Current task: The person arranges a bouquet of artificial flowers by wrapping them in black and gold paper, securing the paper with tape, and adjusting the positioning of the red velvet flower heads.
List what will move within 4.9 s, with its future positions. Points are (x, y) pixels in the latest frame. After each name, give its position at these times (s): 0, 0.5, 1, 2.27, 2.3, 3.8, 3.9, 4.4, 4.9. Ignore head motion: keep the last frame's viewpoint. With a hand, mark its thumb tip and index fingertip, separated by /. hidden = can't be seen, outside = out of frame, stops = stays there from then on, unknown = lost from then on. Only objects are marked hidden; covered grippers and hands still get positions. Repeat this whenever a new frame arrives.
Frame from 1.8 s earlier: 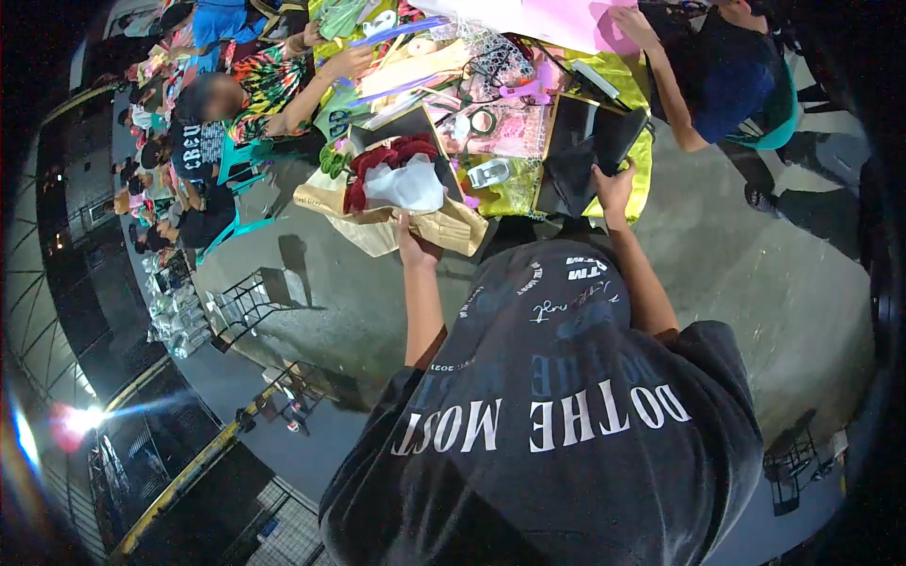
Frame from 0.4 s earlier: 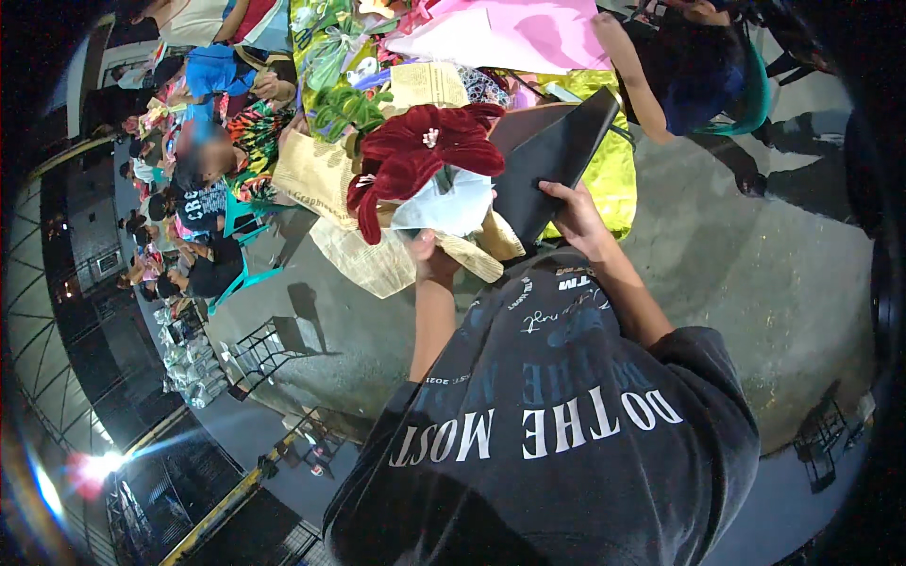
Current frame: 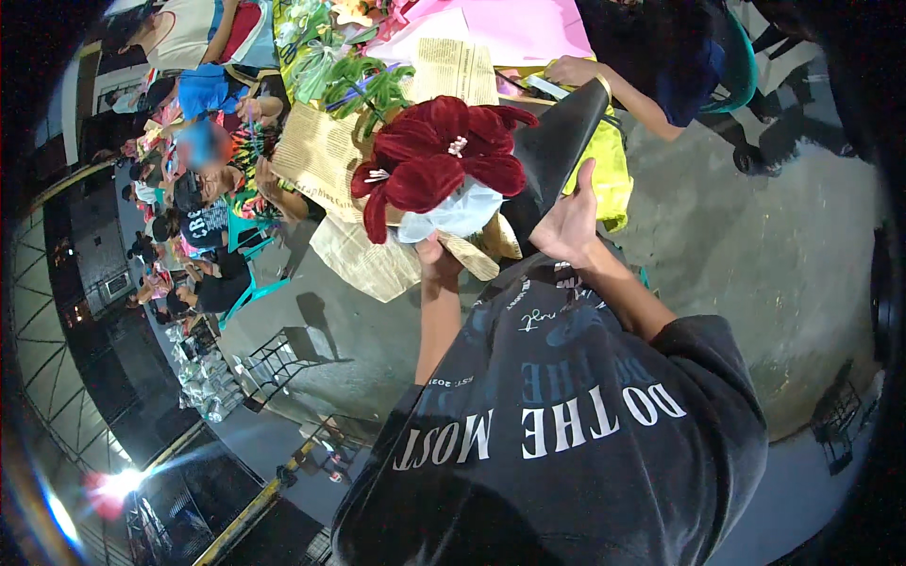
red velvet flower bouquet in newsprint wrap: (436, 167) (451, 155) (456, 149) (468, 165) (469, 166) (467, 177) (466, 178) (442, 165) (451, 148)
black gold-edged wrapping paper: (552, 153) (564, 137) (581, 144) (592, 144) (593, 144) (576, 192) (577, 192) (568, 159) (561, 133)
left hand: (428, 233)/(429, 186) (441, 220)/(436, 182) (450, 219)/(426, 186) (467, 239)/(448, 201) (467, 240)/(447, 199) (462, 243)/(452, 191) (465, 245)/(455, 192) (454, 229)/(451, 198) (475, 201)/(461, 169)
right hand: (572, 159)/(517, 154) (535, 168)/(502, 155) (535, 171)/(505, 156) (521, 184)/(508, 171) (522, 184)/(508, 171) (549, 138)/(545, 128) (550, 138)/(546, 126) (611, 159)/(589, 142) (548, 155)/(520, 153)

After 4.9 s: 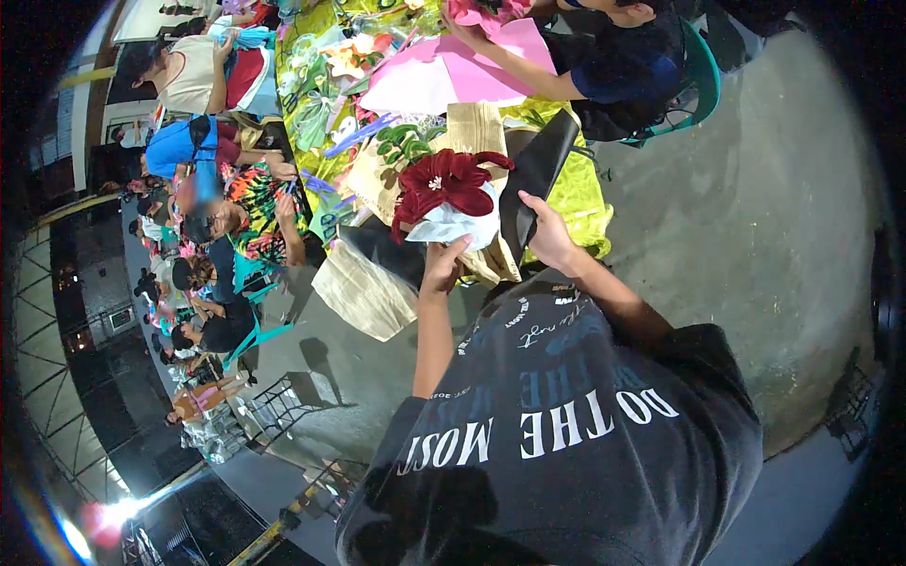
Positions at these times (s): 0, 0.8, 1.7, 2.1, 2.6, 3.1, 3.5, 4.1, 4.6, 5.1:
red velvet flower bouquet in newsprint wrap: (446, 194) (467, 188) (458, 193) (457, 197) (448, 205) (454, 208) (453, 206) (455, 213) (450, 205) (458, 194)
black gold-edged wrapping paper: (538, 173) (561, 163) (547, 161) (552, 174) (540, 163) (544, 165) (545, 165) (533, 189) (534, 170) (549, 196)
left hand: (469, 239)/(455, 212) (486, 235)/(480, 219) (482, 232)/(478, 220) (479, 239)/(476, 227) (475, 248)/(473, 233) (479, 253)/(466, 227) (476, 254)/(466, 225) (474, 254)/(465, 223) (461, 263)/(458, 240) (465, 221)/(462, 212)
right hand: (528, 193)/(505, 193) (537, 200)/(516, 193) (518, 213)/(519, 195) (524, 214)/(529, 221) (532, 201)/(534, 200) (525, 208)/(546, 210) (519, 215)/(538, 222) (512, 223)/(530, 217) (522, 209)/(517, 202) (557, 201)/(551, 188)

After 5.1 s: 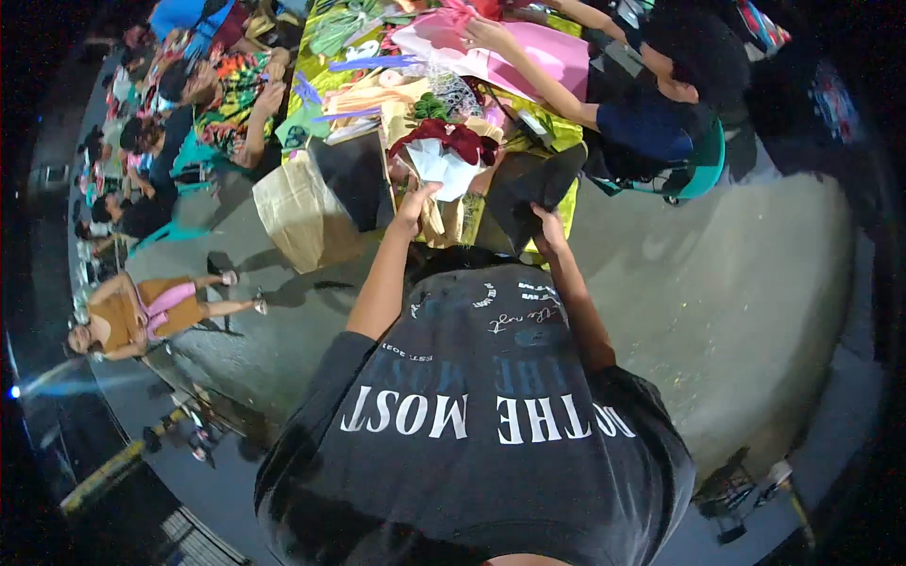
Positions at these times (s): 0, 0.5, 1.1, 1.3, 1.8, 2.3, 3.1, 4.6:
red velvet flower bouquet in newsprint wrap: (443, 156) (433, 154) (434, 155) (433, 158) (436, 154) (455, 149) (478, 138) (487, 126)
black gold-edged wrapping paper: (527, 195) (518, 203) (521, 196) (511, 191) (483, 188) (511, 195) (499, 174) (499, 174)
black gold-edged wrapping paper: (351, 178) (351, 178) (351, 178) (351, 178) (351, 178) (351, 178) (351, 178) (346, 157)
left hand: (438, 183)/(437, 174) (434, 178)/(433, 172) (434, 187)/(442, 181) (432, 197)/(441, 191) (441, 196)/(444, 186) (453, 183)/(446, 166) (471, 177)/(460, 151) (351, 172)/(346, 168)
right hand: (531, 203)/(530, 190) (536, 211)/(532, 199) (541, 207)/(542, 192) (534, 200)/(535, 182) (510, 189)/(508, 170) (528, 200)/(528, 183) (477, 168)/(478, 157) (486, 165)/(489, 146)

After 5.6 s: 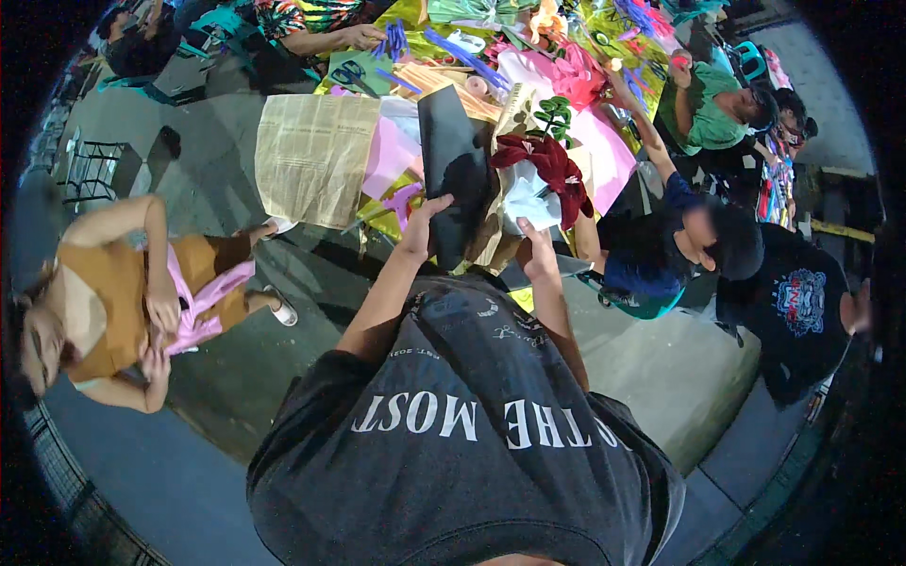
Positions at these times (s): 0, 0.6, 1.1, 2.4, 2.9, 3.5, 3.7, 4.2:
red velvet flower bouquet in newsprint wrap: (535, 181) (523, 180) (530, 173) (540, 169) (562, 168) (558, 176) (547, 174) (556, 170)
black gold-edged wrapping paper: (456, 170) (439, 182) (462, 168) (435, 143) (484, 113) stops
left hand: (441, 196)/(457, 193) (436, 193)/(467, 185) (457, 182)/(472, 175) (477, 198)/(470, 173) (470, 195)/(457, 186) (469, 180)/(466, 159) (473, 177)/(472, 159) (478, 195)/(475, 187)
right hand: (519, 219)/(527, 200) (511, 225)/(518, 202) (509, 227)/(514, 196) (511, 217)/(518, 183) (531, 208)/(539, 184) (537, 221)/(533, 191) (531, 216)/(530, 188) (529, 222)/(534, 193)

